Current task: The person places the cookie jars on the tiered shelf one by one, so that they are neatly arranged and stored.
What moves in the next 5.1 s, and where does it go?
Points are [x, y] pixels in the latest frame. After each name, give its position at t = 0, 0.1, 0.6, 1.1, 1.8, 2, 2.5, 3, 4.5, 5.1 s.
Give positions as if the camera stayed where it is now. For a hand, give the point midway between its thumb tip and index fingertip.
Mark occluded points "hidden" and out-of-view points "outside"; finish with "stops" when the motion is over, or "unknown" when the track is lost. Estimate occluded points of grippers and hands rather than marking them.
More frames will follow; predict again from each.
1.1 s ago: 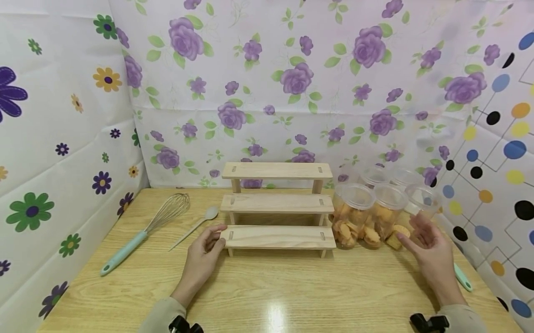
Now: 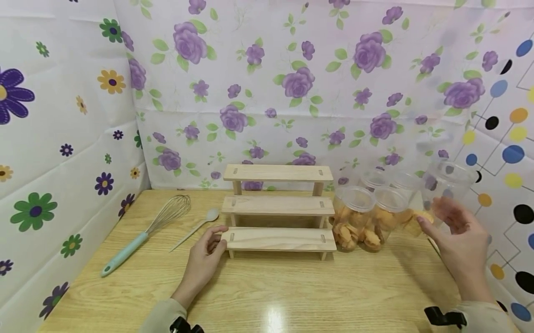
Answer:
clear jar with square yellow cracker and cookies: [434, 198] [439, 193] [455, 161] [421, 139] [354, 129] [337, 130] [297, 128] [268, 128] [244, 139] [245, 139]
right hand: [421, 207] [423, 204] [435, 173] [406, 154] [345, 143] [330, 143] [293, 141] [266, 140] [247, 148] [271, 147]

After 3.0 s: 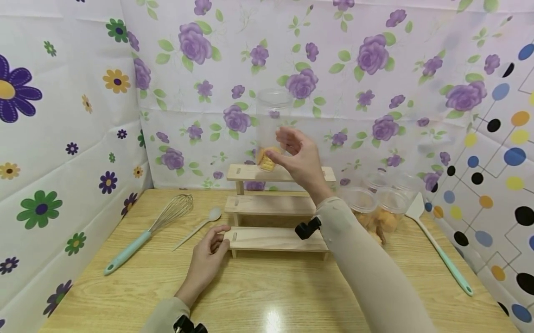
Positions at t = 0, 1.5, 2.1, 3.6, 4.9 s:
clear jar with square yellow cracker and cookies: [272, 129] [247, 140] stops
right hand: [270, 140] [251, 148] [275, 148] [398, 192] [376, 223]

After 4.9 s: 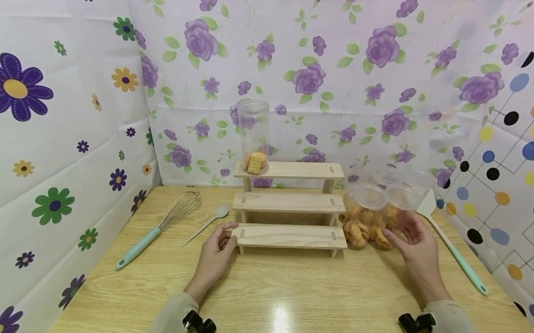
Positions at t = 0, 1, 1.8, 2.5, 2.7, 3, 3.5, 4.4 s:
clear jar with orange and brown cookies: [393, 217] [395, 216] [413, 201] [425, 173] [428, 163] [415, 145] [370, 132] [306, 126]
right hand: [385, 220] [383, 222] [397, 208] [410, 184] [411, 175] [401, 158] [356, 144] [301, 137]

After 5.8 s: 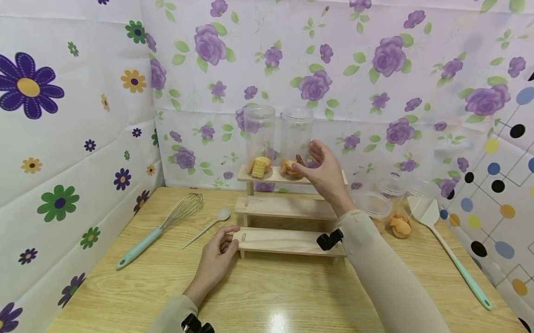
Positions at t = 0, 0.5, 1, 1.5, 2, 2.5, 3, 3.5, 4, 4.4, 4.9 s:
clear jar with mixed golden cookies: [373, 210] [373, 210] [373, 210] [373, 210] [373, 210] [373, 210] [369, 227] [369, 227] [371, 227] [375, 223] [387, 202]
right hand: [299, 152] [321, 149] [361, 158] [378, 186] [378, 208] [363, 223] [359, 228] [357, 228] [358, 228] [361, 225] [369, 203]

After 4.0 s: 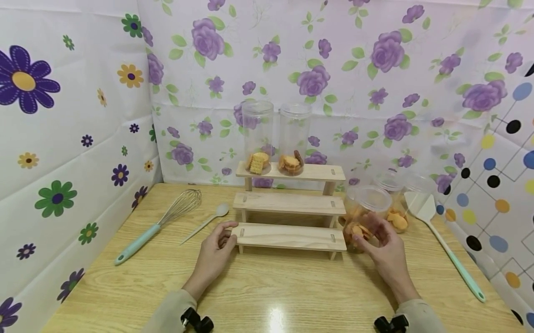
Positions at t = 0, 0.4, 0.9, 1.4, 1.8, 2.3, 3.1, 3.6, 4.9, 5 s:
clear jar with mixed golden cookies: [367, 218] [371, 216] [381, 193] [372, 159] [349, 141] [334, 140] stops
right hand: [355, 223] [359, 220] [366, 198] [356, 170] [338, 152] [326, 149] [324, 157] [329, 155] [411, 171] [416, 172]

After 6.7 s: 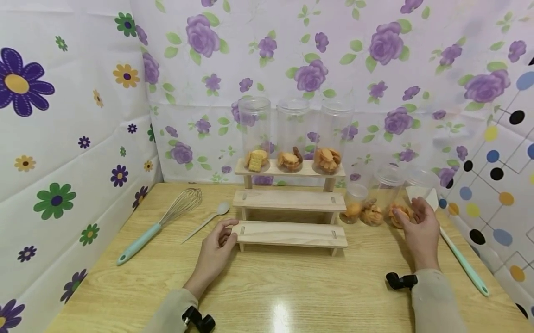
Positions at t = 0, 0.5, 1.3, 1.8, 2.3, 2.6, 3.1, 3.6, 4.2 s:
clear jar with round orange cookies: [412, 198] [416, 195] [441, 165] [445, 153] [389, 154] [351, 161] [296, 166] [262, 168] [253, 172]
right hand: [400, 200] [404, 198] [423, 177] [423, 166] [374, 168] [340, 173] [291, 176] [258, 176] [250, 180]

